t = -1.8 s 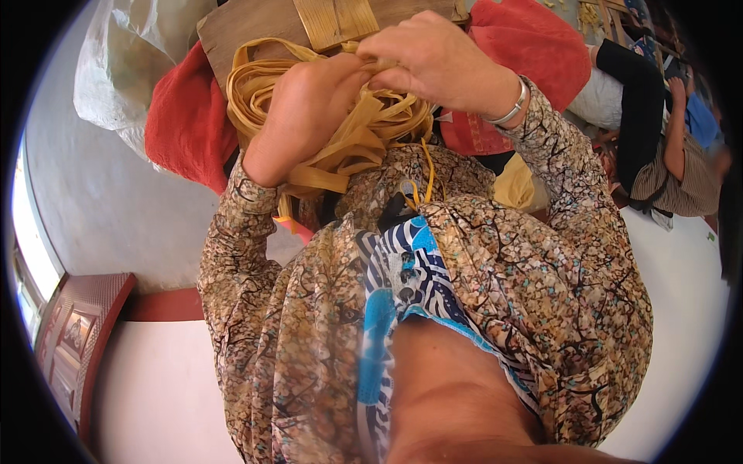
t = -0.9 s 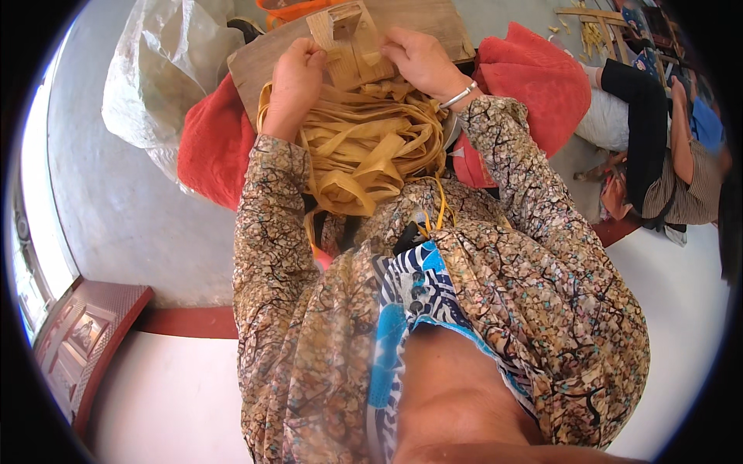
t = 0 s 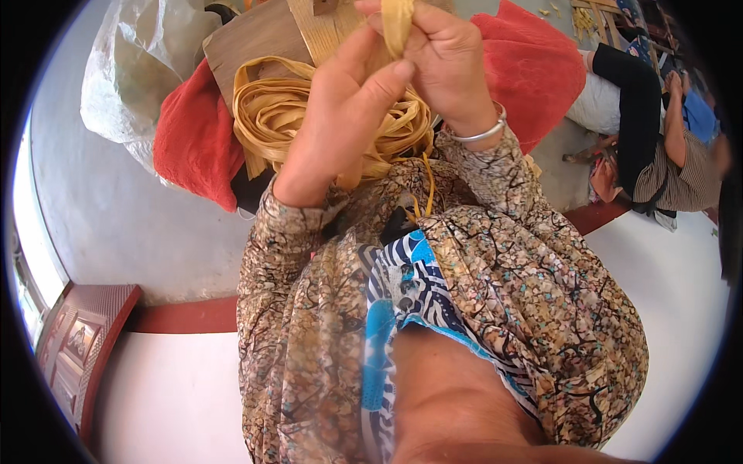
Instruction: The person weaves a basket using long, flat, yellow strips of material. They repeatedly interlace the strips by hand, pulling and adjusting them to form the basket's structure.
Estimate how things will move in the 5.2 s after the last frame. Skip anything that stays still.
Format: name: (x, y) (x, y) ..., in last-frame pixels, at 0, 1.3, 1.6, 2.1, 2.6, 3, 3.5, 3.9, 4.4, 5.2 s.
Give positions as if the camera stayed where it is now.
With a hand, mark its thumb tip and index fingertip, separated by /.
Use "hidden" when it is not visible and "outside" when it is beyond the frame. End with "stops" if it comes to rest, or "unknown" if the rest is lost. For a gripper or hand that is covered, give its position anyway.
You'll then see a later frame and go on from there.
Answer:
long flat yellow strip: (396, 26) (378, 72) (354, 84) (349, 47) (307, 48) (370, 77) (379, 48) (372, 75) (372, 50) (369, 93)
left hand: (400, 59)/(408, 38) (353, 88)/(366, 100) (333, 104)/(338, 95) (331, 53)/(339, 52) (313, 36)/(308, 40) (347, 103)/(359, 105) (374, 69)/(391, 62) (356, 92)/(362, 72) (370, 62)/(364, 51) (362, 106)/(362, 102)
right hand: (374, 29)/(359, 21) (386, 44)/(380, 47) (379, 49)/(371, 32) (376, 40)/(371, 43) (377, 28)/(380, 20) (347, 41)/(362, 46) (365, 37)/(343, 24) (369, 74)/(366, 75) (374, 58)/(365, 45) (376, 104)/(374, 92)

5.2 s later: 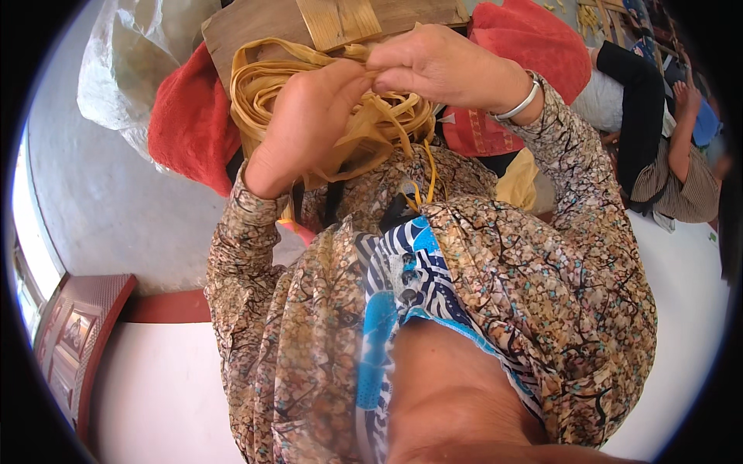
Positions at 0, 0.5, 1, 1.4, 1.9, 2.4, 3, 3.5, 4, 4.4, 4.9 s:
long flat yellow strip: (371, 74) (348, 14) (322, 33) (361, 47) (390, 91) (410, 83) (401, 96) (387, 34) (391, 67) (373, 42) (357, 76)
left hand: (364, 88)/(364, 84) (328, 19)/(332, 19) (316, 26)/(311, 20) (360, 52)/(362, 76) (395, 99)/(405, 96) (412, 102)/(421, 103) (364, 26)/(389, 48) (394, 59)/(397, 60) (376, 77)/(376, 48) (372, 53)/(364, 42) (343, 100)/(339, 95)
right hand: (379, 85)/(377, 74) (372, 6)/(371, 4) (382, 19)/(376, 11) (386, 53)/(380, 40) (404, 79)/(393, 34) (392, 36)/(411, 38) (383, 96)/(351, 103) (382, 36)/(375, 22) (387, 57)/(363, 63) (375, 52)/(370, 43) (388, 39)/(378, 18)

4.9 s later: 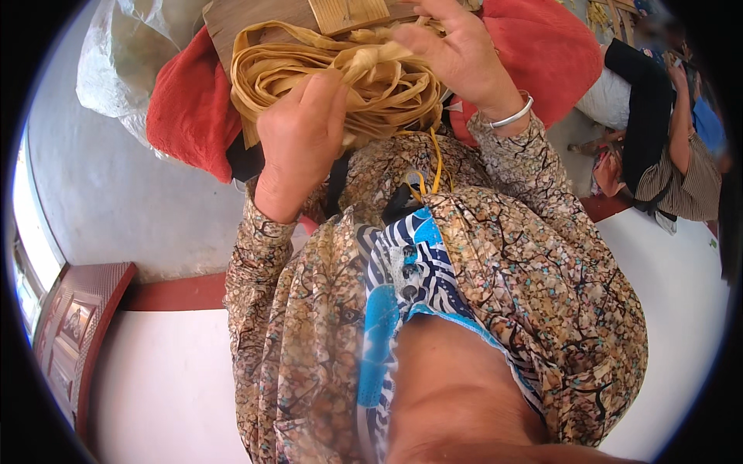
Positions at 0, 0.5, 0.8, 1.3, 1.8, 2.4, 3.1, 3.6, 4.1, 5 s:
long flat yellow strip: (358, 63) (364, 25) outside (363, 65) (259, 216) (378, 15) (368, 13) (361, 54) (373, 25) (349, 53)
left hand: (343, 87)/(339, 82) (340, 37)/(348, 35) outside/(327, 1) (360, 51)/(370, 51) (256, 323)/(264, 284) (371, 45)/(377, 34) (369, 17)/(370, 19) (345, 74)/(342, 69) (349, 42)/(355, 44) (349, 38)/(353, 35)
right hand: (390, 25)/(380, 3) (394, 26)/(385, 27) outside (346, 28)/(357, 24) (320, 356)/(336, 320) (374, 16)/outside (379, 20)/(373, 18) (416, 5)/(398, 2) (394, 23)/(385, 23) (343, 29)/(355, 19)

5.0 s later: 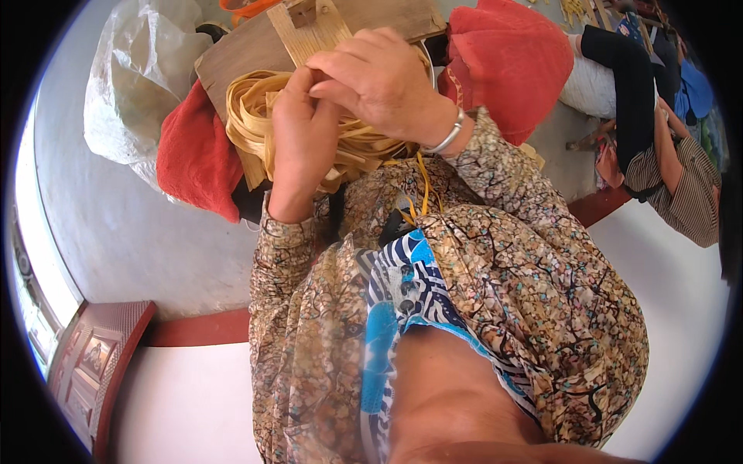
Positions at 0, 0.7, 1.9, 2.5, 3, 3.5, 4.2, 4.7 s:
long flat yellow strip: (331, 99) (194, 331) (374, 80) (353, 89) (349, 102) (318, 38) (356, 98) (348, 66)
left hand: (330, 84)/(333, 80) (157, 408)/(152, 362) (364, 95)/(360, 70) (342, 107)/(356, 108) (337, 111)/(337, 113) (297, 42)/(305, 51) (324, 93)/(337, 98) (363, 84)/(367, 69)
right hand: (321, 79)/(330, 67) (270, 438)/(284, 410) (369, 72)/(351, 78) (353, 49)/(353, 56) (363, 103)/(357, 92) (344, 26)/(344, 26) (346, 70)/(368, 76) (343, 73)/(329, 57)

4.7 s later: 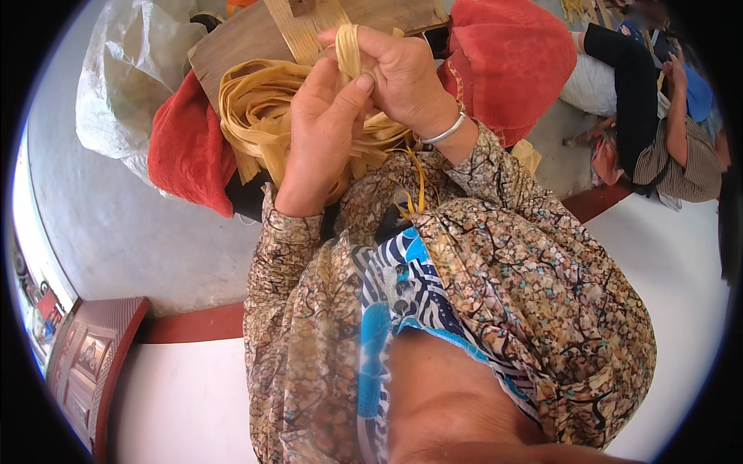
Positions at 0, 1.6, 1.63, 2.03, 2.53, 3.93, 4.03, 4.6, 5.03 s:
long flat yellow strip: (347, 50) (369, 128) (373, 135) (325, 22) (267, 105) (325, 103) (326, 104) (354, 127) (332, 125)
left hand: (362, 68)/(367, 54) (338, 137)/(340, 141) (341, 143)/(343, 148) (299, 32)/(304, 35) (267, 55)/(280, 43) (341, 111)/(339, 109) (343, 118)/(340, 121) (368, 147)/(359, 150) (348, 140)/(340, 144)
right hand: (341, 58)/(327, 41) (369, 108)/(363, 96) (377, 111)/(371, 100) (346, 13)/(349, 13) (378, 59)/(389, 48) (382, 43)/(384, 22) (389, 71)/(394, 44) (386, 76)/(392, 62) (388, 87)/(385, 64)

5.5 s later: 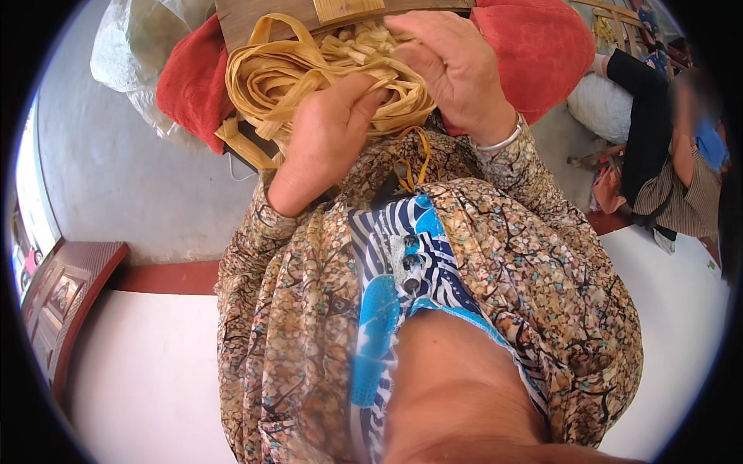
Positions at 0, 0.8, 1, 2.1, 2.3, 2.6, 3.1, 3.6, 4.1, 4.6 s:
long flat yellow strip: (374, 87) (209, 424) outside outside (375, 11) (349, 20) outside outside (422, 11) (371, 22)
left hand: (379, 97)/(371, 94) (40, 259)/(119, 199) (240, 24)/(337, 1) outside (347, 39)/(359, 46) (322, 33)/(323, 23) outside outside outside/(396, 7) (347, 37)/(351, 25)
right hand: (394, 48)/(389, 24) (334, 378)/(335, 348) (381, 6)/outside outside outside outside outside outside (355, 5)/(323, 12) (363, 25)/(364, 29)

